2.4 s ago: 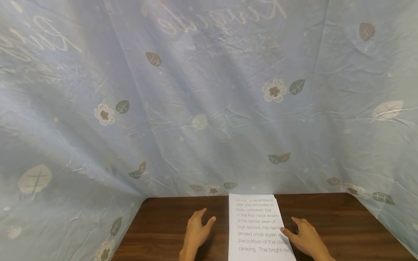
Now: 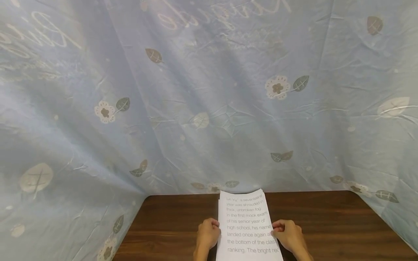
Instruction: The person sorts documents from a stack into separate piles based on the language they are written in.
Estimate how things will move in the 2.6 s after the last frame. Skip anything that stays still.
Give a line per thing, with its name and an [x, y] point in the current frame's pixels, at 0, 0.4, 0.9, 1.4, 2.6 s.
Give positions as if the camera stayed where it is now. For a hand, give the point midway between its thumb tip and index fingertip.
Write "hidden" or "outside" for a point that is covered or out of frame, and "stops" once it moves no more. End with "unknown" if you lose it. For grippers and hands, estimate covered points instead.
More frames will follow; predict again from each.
white sheet with English text: [246, 225] [247, 226] [247, 225] [245, 223] [252, 218]
left hand: [217, 227] [220, 227] [220, 226] [218, 223] [224, 221]

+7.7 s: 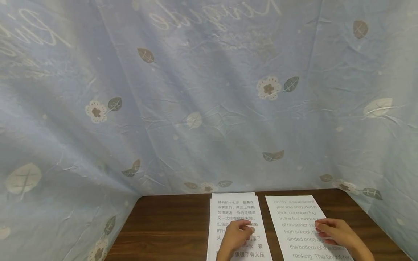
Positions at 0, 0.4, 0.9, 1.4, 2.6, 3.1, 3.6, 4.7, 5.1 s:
left hand: [252, 226] [241, 225] [230, 224] [219, 223] [211, 224] [212, 224] [214, 223] [210, 222] [205, 220]
right hand: [314, 224] [305, 223] [290, 221] [276, 221] [262, 228] [261, 228] [260, 225] [260, 222] [258, 221]

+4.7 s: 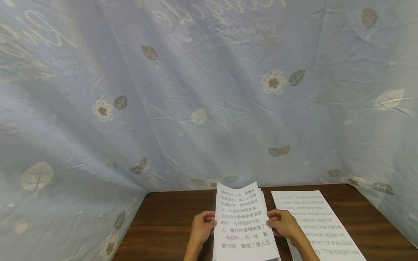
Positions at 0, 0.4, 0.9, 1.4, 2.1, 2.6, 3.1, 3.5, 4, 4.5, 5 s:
white sheet with Chinese text: [242, 217] [240, 215] [233, 215] [224, 217] [211, 221] [201, 222] [195, 222] [191, 223] [186, 224] stops
left hand: [216, 218] [212, 216] [206, 216] [197, 217] [183, 220] [175, 222] [169, 223] [166, 224] [160, 225] stops
right hand: [266, 218] [264, 217] [259, 217] [250, 219] [235, 223] [226, 223] [219, 223] [215, 224] [210, 225] stops

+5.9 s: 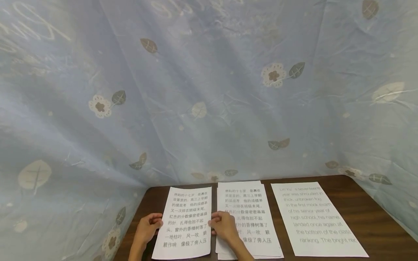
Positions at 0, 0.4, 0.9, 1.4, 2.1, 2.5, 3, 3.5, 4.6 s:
left hand: [162, 218] [160, 217] [165, 215] [179, 211] [204, 207] [215, 207] [218, 211] stops
right hand: [210, 219] [210, 218] [231, 212] [258, 207] [271, 208] [271, 210] [269, 211] [267, 213] [266, 208]

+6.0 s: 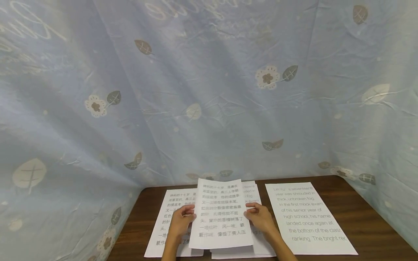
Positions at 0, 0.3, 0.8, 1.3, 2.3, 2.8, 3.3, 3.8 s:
white sheet with Chinese text: [220, 211] [215, 212] [209, 212] [201, 213] [187, 216] [182, 217] stops
left hand: [195, 210] [191, 210] [183, 211] [175, 213] [162, 215] [156, 216] stops
right hand: [245, 209] [240, 209] [234, 209] [225, 210] [211, 213] [205, 215] stops

